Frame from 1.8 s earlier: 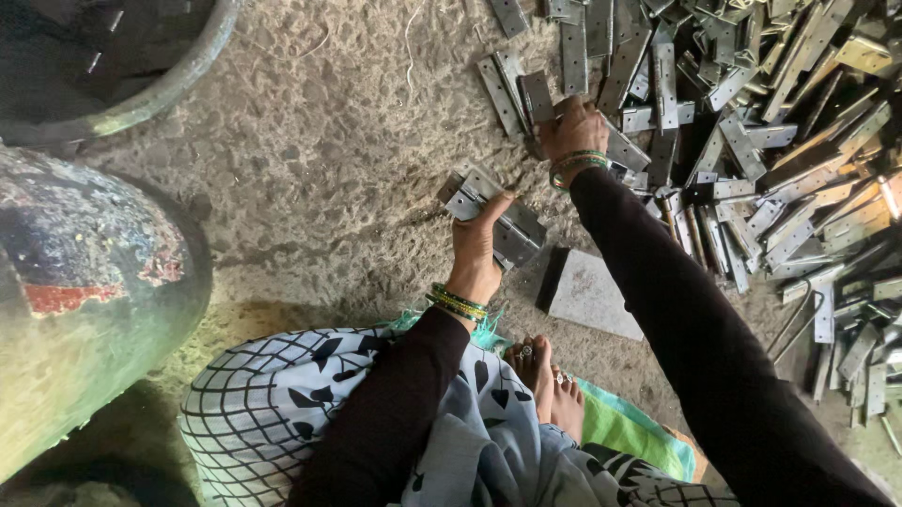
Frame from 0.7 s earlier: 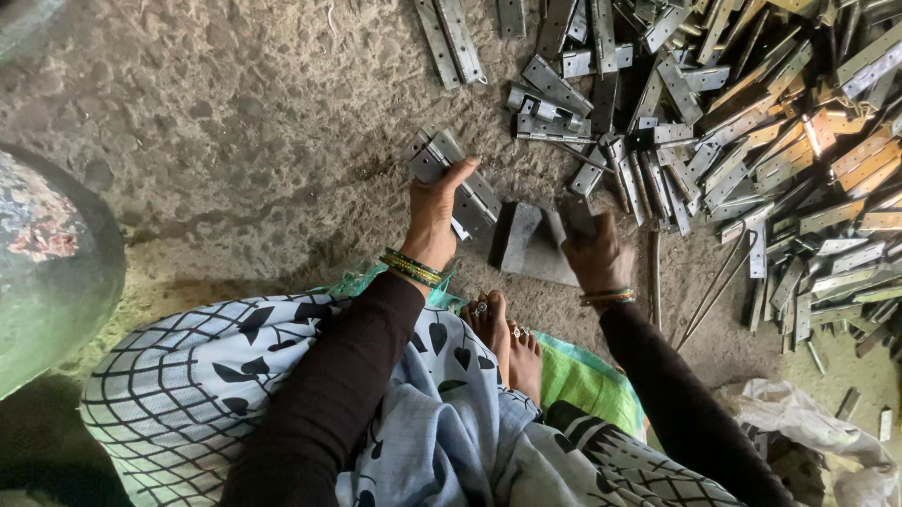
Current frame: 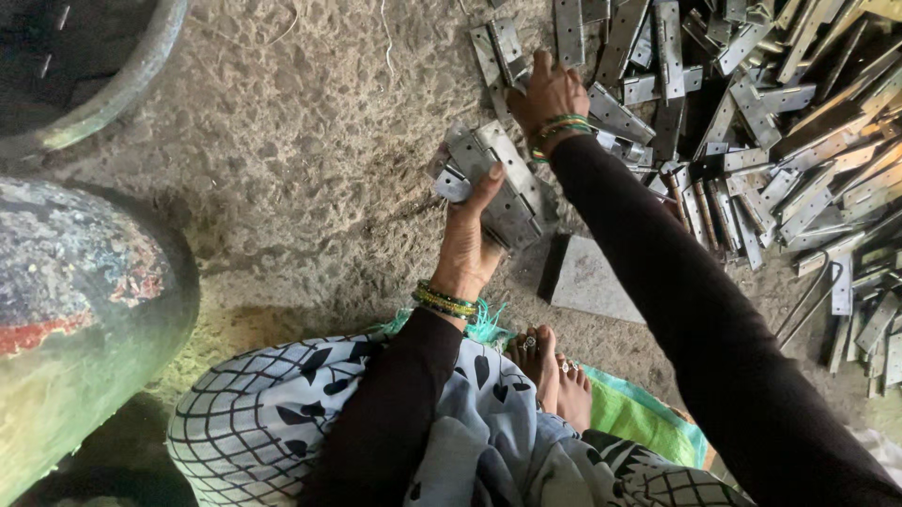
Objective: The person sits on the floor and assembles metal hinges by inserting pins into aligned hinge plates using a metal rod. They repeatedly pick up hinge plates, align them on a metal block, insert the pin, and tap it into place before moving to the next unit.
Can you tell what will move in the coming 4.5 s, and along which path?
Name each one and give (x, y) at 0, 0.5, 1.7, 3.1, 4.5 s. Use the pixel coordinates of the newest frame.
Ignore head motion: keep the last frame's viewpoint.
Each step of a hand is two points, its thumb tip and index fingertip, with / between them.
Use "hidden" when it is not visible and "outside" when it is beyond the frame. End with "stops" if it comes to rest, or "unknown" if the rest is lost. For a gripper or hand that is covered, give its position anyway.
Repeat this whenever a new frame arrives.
stack of steel hinges: (490, 183) (473, 189) (521, 200) (619, 242) (615, 251)
thick metal rod: (713, 303) (713, 303) (713, 303) (682, 305) (645, 259)
steel hinge: (500, 62) (489, 168) hidden hidden hidden
left hand: (493, 187)/(491, 164) (472, 172)/(457, 155) (529, 201)/(521, 186) (626, 266)/(637, 222) (625, 273)/(638, 236)
right hand: (512, 99)/(539, 70) (506, 181)/(508, 176) (615, 164)/(636, 140) (697, 307)/(687, 311) (664, 322)/(642, 340)

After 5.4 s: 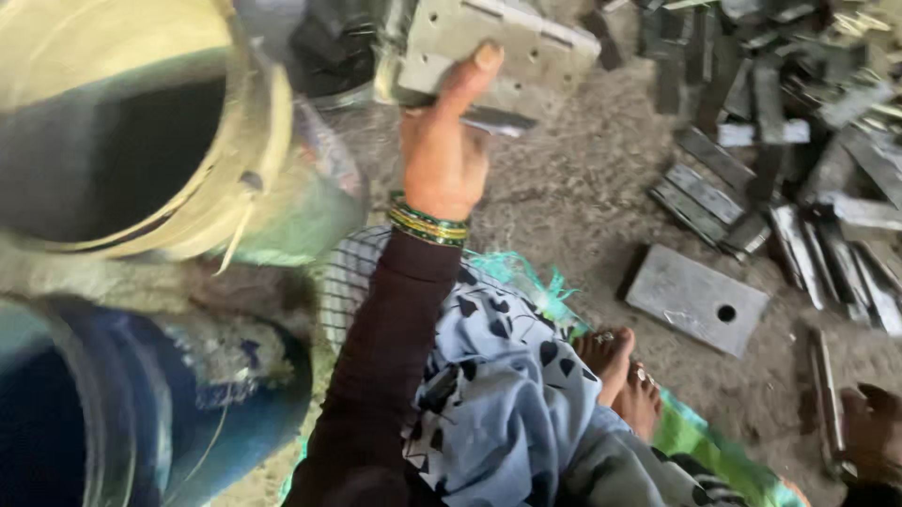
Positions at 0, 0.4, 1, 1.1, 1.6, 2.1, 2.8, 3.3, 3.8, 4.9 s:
stack of steel hinges: (486, 59) (211, 89) hidden hidden hidden hidden hidden hidden hidden hidden
stack of steel hinges: hidden hidden hidden hidden hidden hidden hidden hidden (642, 245) (671, 246)
steel hinge: (688, 214) (688, 214) (717, 221) (714, 230) (732, 275) (736, 252) (647, 248) (644, 255) hidden hidden
steel hinge: (705, 193) (705, 193) (705, 193) (705, 193) (705, 193) (705, 193) (749, 220) (726, 295) (635, 247) hidden
left hand: (494, 93)/(471, 59) (273, 33)/outside (678, 275)/(681, 269) (679, 268)/(681, 263) (686, 259)/(687, 255) (692, 241)/(684, 244) (670, 237)/(670, 242) (674, 245)/(667, 250) (662, 237)/(659, 241) (684, 237)/(681, 244)

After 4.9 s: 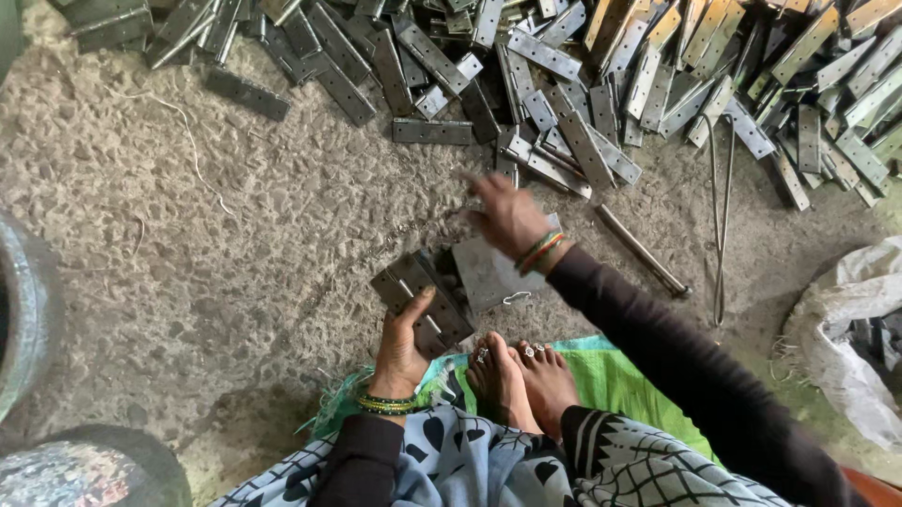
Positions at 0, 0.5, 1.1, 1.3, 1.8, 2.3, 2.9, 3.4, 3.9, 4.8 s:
stack of steel hinges: (423, 301) (411, 304) (410, 310) (413, 309) (420, 300) (413, 310) (424, 302) (413, 302) (408, 308) (406, 309)
steel hinge: hidden (579, 187) (498, 259) (494, 254) (476, 254) (418, 307) hidden hidden hidden hidden
steel hinge: hidden hidden (597, 170) (597, 170) (597, 170) (598, 158) (566, 213) (413, 304) hidden hidden
steel hinge: hidden hidden hidden hidden hidden hidden hidden hidden (582, 164) (523, 245)
left hand: (421, 293)/(432, 282) (410, 293)/(419, 282) (409, 293)/(419, 283) (413, 294)/(424, 283) (416, 291)/(420, 278) (416, 298)/(415, 284) (418, 289)/(429, 283) (403, 301)/(412, 278) (408, 294)/(408, 280) (406, 294)/(409, 283)
right hand: (468, 205)/(466, 176) (584, 192)/(583, 181) (525, 285)/(523, 256) (513, 281)/(516, 252) (493, 279)/(491, 272) (590, 183)/(612, 146) (587, 222)/(585, 215) (567, 204)/(588, 178) (593, 190)/(603, 184) (533, 262)/(543, 235)

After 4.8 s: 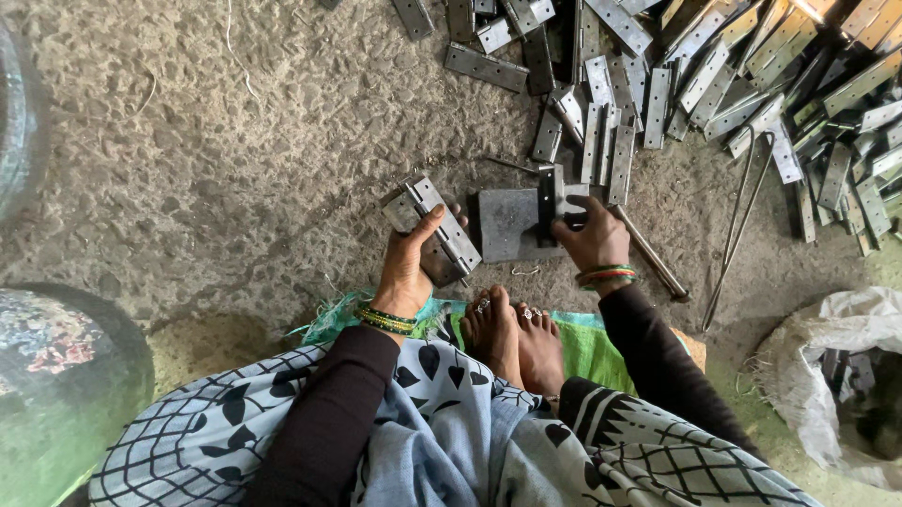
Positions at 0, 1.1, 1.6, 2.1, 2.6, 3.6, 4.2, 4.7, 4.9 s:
stack of steel hinges: (431, 230) (426, 221) (430, 216) (427, 221) (434, 226) (435, 226) (460, 232) (453, 221) (449, 215)
steel hinge: (551, 203) (430, 218) hidden hidden hidden hidden hidden hidden hidden
steel hinge: (620, 165) (630, 155) (673, 120) (556, 213) (555, 203) (563, 193) (482, 234) hidden hidden
steel hinge: hidden hidden (622, 139) (622, 139) (622, 139) (622, 139) (621, 131) (444, 218) hidden
left hand: (438, 213)/(439, 205) (439, 217)/(437, 194) (436, 208)/(431, 196) (437, 210)/(438, 196) (446, 217)/(445, 204) (438, 212)/(439, 201) (444, 222)/(456, 210) (402, 220)/(443, 201) (412, 211)/(440, 202)
right hand: (557, 222)/(573, 197) (612, 184)/(634, 150) (670, 159)/(676, 135) (570, 246)/(588, 201) (555, 220)/(573, 205) (572, 204)/(582, 197) (621, 167)/(638, 158) (547, 194)/(540, 190) (584, 132)/(596, 110)

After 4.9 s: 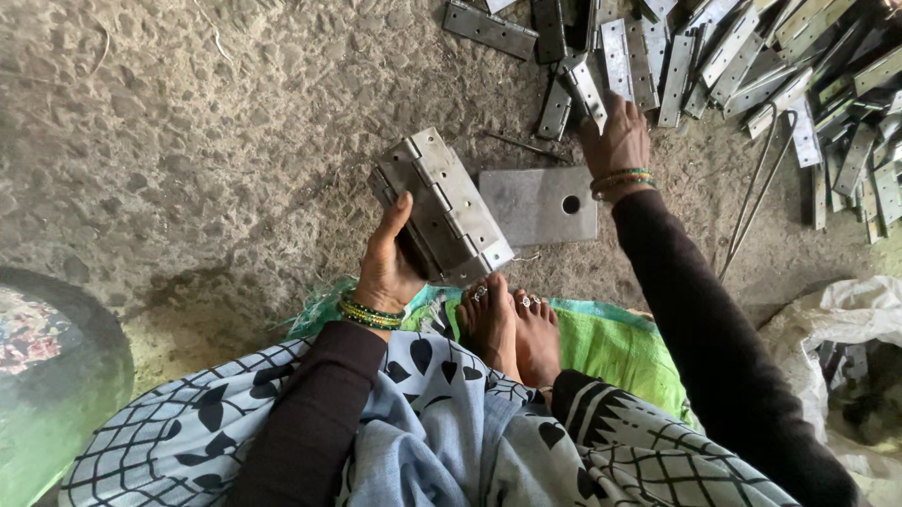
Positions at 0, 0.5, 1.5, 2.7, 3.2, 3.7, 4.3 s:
stack of steel hinges: (441, 207) (429, 214) (435, 218) (430, 221) (436, 221) (451, 222) (506, 191)
steel hinge: (585, 93) (679, 90) (550, 194) (484, 230) (460, 233) (476, 218) hidden
left hand: (401, 202)/(432, 190) (412, 199)/(439, 181) (436, 207)/(448, 193) (441, 223)/(445, 203) (447, 226)/(449, 205) (424, 225)/(441, 204) (528, 235)/(515, 180)
right hand: (591, 116)/(605, 93) (665, 139)/(692, 111) (569, 208)/(568, 199) (513, 245)/(508, 222) (499, 250)/(493, 227) (516, 226)/(504, 205) (553, 244)/(579, 193)

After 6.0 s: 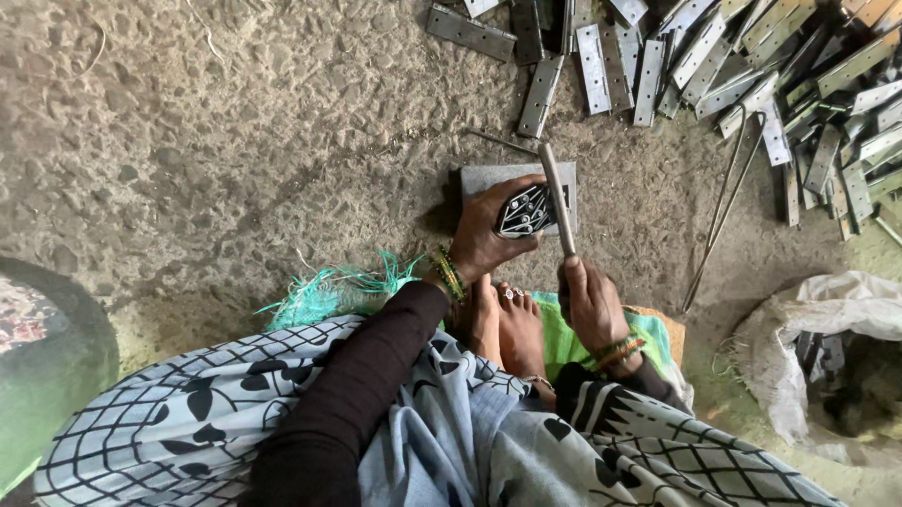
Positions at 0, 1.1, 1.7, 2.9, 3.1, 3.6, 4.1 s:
stack of steel hinges: (527, 210) (530, 213) (529, 215) (481, 188) (457, 185) hidden hidden
thick metal rod: (560, 211) (617, 200) (543, 212) (595, 182) (676, 200) (746, 181) (746, 181)
long wire tongs: (724, 208) (724, 208) (724, 208) (724, 208) (724, 208) (724, 208) (780, 149)
left hand: (541, 236)/(539, 182) (538, 239)/(538, 185) (535, 240)/(535, 184) (500, 208)/(491, 180) (441, 173)/(446, 160) (461, 253)/(444, 244) (461, 245)/(452, 246)
right hand: (577, 259)/(568, 279) (623, 262)/(595, 280) (582, 254)/(570, 285) (612, 236)/(600, 266) (665, 228)/(669, 246) (669, 226)/(694, 222) (692, 208)/(673, 209)

